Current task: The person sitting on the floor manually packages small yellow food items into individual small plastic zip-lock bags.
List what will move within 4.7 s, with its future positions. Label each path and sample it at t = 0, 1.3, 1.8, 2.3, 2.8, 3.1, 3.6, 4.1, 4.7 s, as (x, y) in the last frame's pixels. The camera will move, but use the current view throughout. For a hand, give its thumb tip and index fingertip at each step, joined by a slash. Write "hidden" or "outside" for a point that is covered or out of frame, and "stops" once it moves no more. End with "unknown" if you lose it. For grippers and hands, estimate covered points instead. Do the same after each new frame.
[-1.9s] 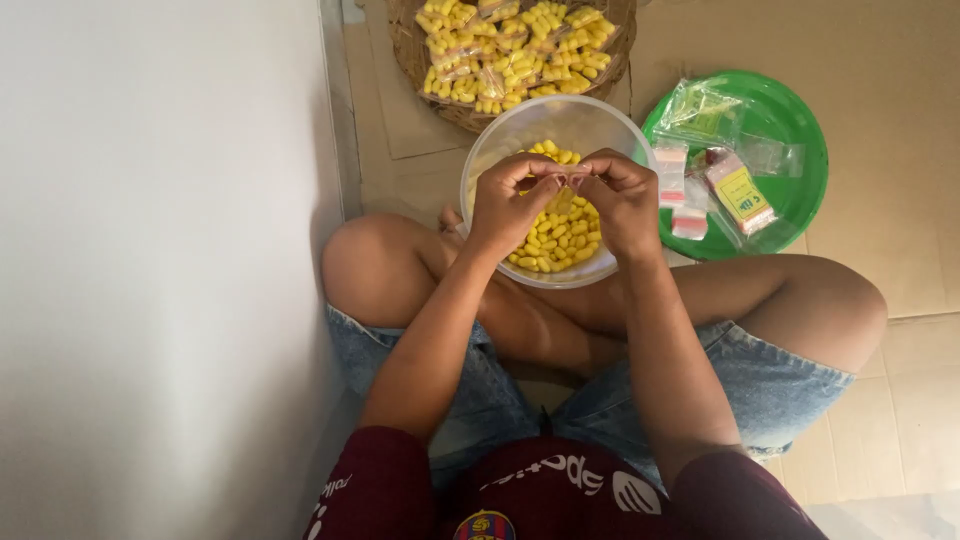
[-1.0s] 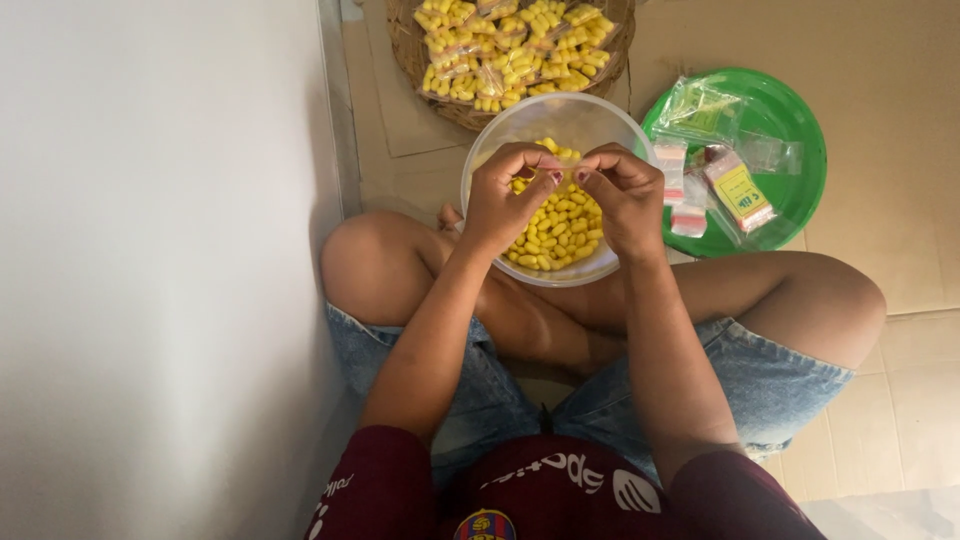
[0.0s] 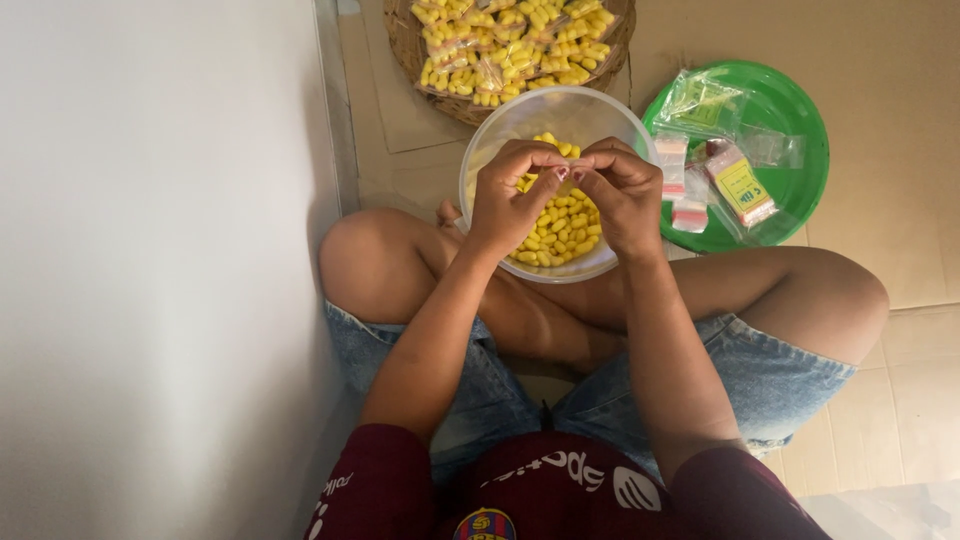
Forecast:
small zip-lock bag of yellow snacks: (567, 177) (554, 167) (548, 185) (551, 188) (553, 185) (562, 184) (569, 69) outside outside
left hand: (564, 171)/(566, 165) (543, 164)/(542, 155) (550, 172)/(549, 167) (547, 170)/(554, 170) (545, 172)/(544, 174) (549, 173)/(552, 177) (532, 152)/(539, 139) (530, 132)/(537, 129) (525, 127)/(532, 121)
right hand: (570, 170)/(574, 169) (578, 164)/(574, 159) (557, 172)/(558, 167) (557, 178)/(560, 174) (568, 181)/(574, 180) (580, 172)/(600, 142) (610, 43)/(601, 38) outside (659, 8)/outside

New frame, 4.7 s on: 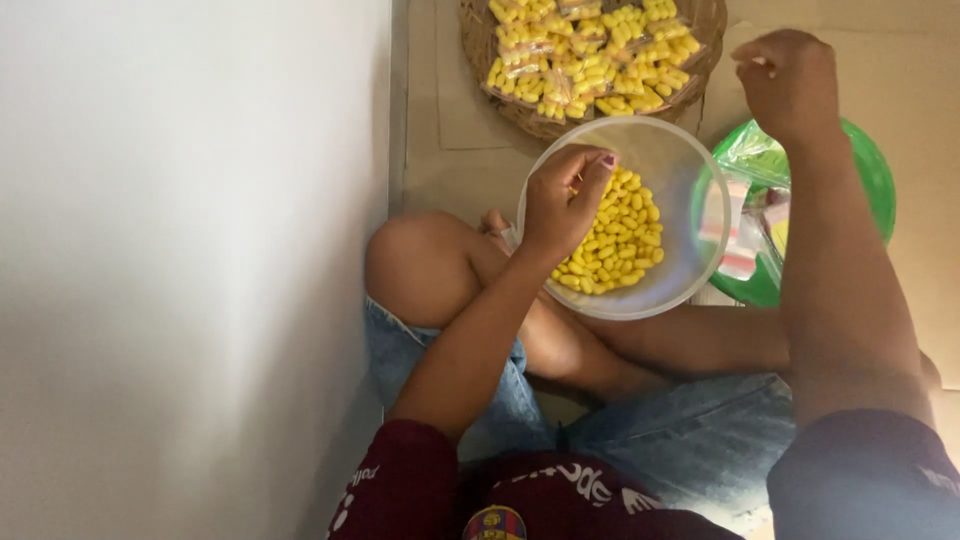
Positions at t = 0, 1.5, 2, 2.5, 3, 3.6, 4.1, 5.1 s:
small clear zip-lock bag: (831, 223) (831, 223) (831, 223) hidden hidden hidden (842, 216) (715, 234)
left hand: (606, 166)/(613, 161) (592, 162)/(594, 157) (600, 166)/(597, 165) (595, 169)/(594, 166) (595, 171)/(594, 166) (606, 171)/(607, 172) (612, 173)/(613, 170) (639, 191)/(621, 149)
right hand: (747, 69)/(740, 54) (741, 255)/(752, 229) (777, 214)/(792, 218) (817, 217)/(844, 226) (793, 197)/(826, 180) (816, 209)/(845, 215) (851, 200)/(855, 199) (667, 219)/(664, 201)

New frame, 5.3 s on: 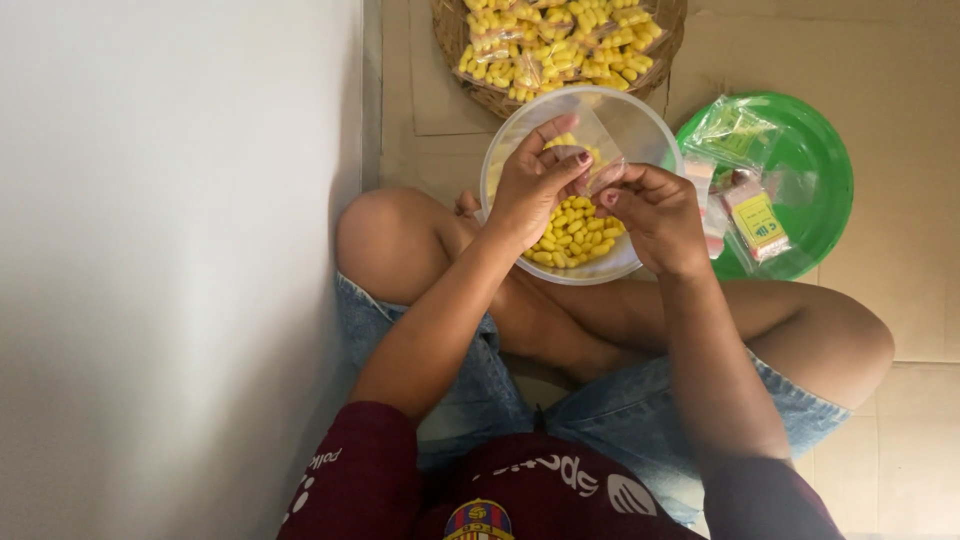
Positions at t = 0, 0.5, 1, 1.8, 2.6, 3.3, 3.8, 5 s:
small clear zip-lock bag: (588, 150) (588, 151) (588, 150) (589, 155) (592, 162) (595, 177) (595, 227) (594, 196)
left hand: (588, 158)/(572, 121) (588, 162)/(576, 128) (591, 163)/(573, 123) (593, 164)/(574, 123) (594, 190)/(595, 191) (584, 194)/(590, 196) (587, 243)/(563, 255) (578, 219)/(597, 150)
right hand: (608, 194)/(609, 178) (601, 195)/(605, 182) (599, 194)/(603, 184) (602, 193)/(608, 186) (605, 191)/(602, 198) (592, 197)/(605, 178) (594, 255)/(592, 226) (583, 212)/(575, 208)

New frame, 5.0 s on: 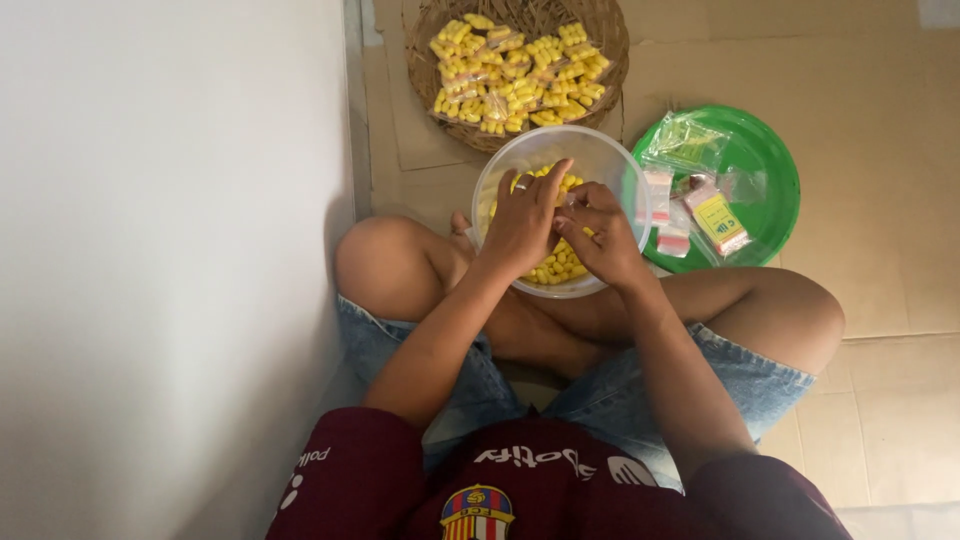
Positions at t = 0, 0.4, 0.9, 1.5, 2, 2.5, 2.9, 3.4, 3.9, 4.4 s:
small clear zip-lock bag: (564, 202) (566, 200) (568, 196) (568, 190) (570, 190) (559, 182) (546, 176) (549, 177) (554, 178) (550, 184)
left hand: (555, 226)/(564, 159) (567, 221)/(561, 176) (574, 216)/(576, 168) (579, 200)/(574, 157) (573, 205)/(581, 164) (578, 190)/(571, 153) (567, 184)/(552, 143) (571, 189)/(558, 150) (569, 188)/(557, 150) (560, 193)/(562, 152)
right hand: (557, 218)/(549, 215) (566, 207)/(561, 211) (576, 198)/(570, 201) (575, 201)/(568, 189) (571, 203)/(558, 197) (583, 197)/(580, 164) (594, 211)/(585, 205) (587, 223)/(583, 208) (584, 175)/(588, 160) (546, 193)/(543, 176)

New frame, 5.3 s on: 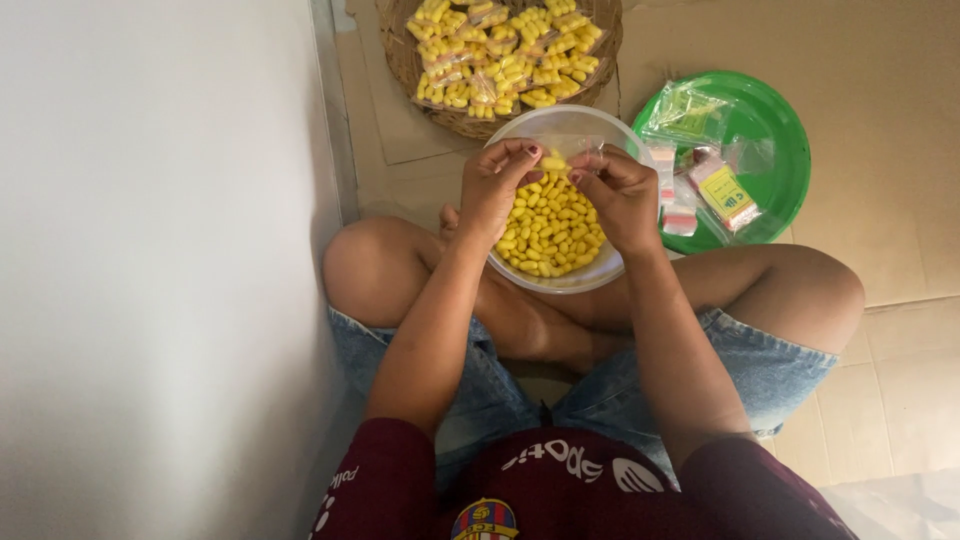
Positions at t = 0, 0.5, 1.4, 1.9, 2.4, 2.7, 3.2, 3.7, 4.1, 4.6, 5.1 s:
left hand: (539, 149)/(537, 146) (544, 156)/(545, 151) (551, 171)/(539, 134) (574, 186)/(577, 131) (571, 184)/(573, 138) (573, 169)/(558, 126) stops
right hand: (567, 177)/(568, 162) (585, 171)/(563, 162) (577, 172)/(562, 167) (568, 178)/(555, 175) (563, 180)/(554, 167) (590, 170)/(577, 161) (595, 210)/(596, 202) (593, 207)/(597, 206) (548, 245)/(557, 216) (580, 195)/(588, 171) (550, 220)/(555, 213)

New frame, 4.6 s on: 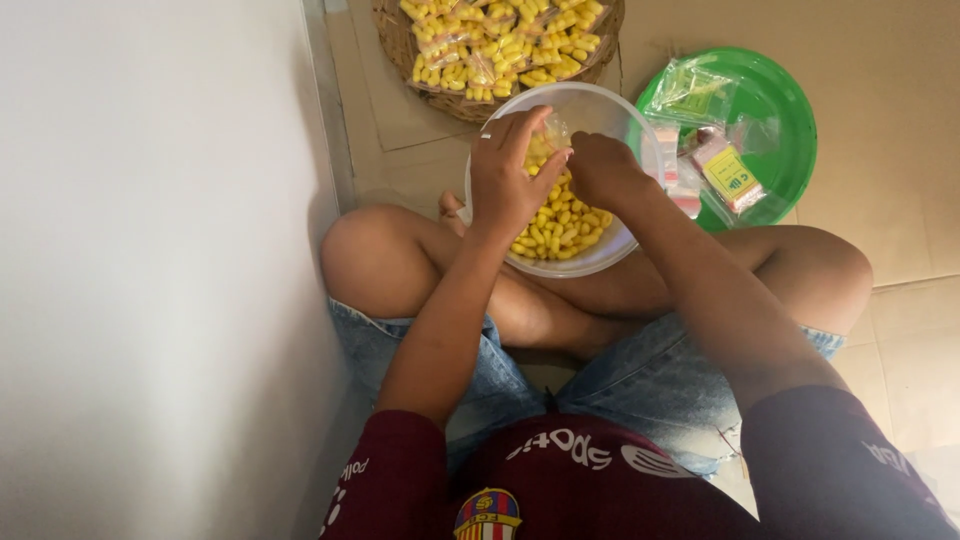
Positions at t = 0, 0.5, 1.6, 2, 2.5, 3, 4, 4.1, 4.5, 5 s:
left hand: (572, 148)/(552, 110) (573, 150)/(553, 109) (558, 159)/(549, 110) (563, 165)/(548, 117) (543, 168)/(528, 104) (537, 168)/(527, 118) (534, 160)/(534, 135) (539, 169)/(527, 101) (558, 164)/(556, 116) (548, 152)/(533, 102)
right hand: (575, 183)/(583, 158) (545, 209)/(550, 202) (614, 146)/(606, 132) (592, 140)/(582, 124) (572, 159)/(572, 142) (572, 162)/(580, 141) (566, 156)/(558, 151) (566, 156)/(556, 150) (548, 158)/(537, 152) (555, 203)/(553, 189)

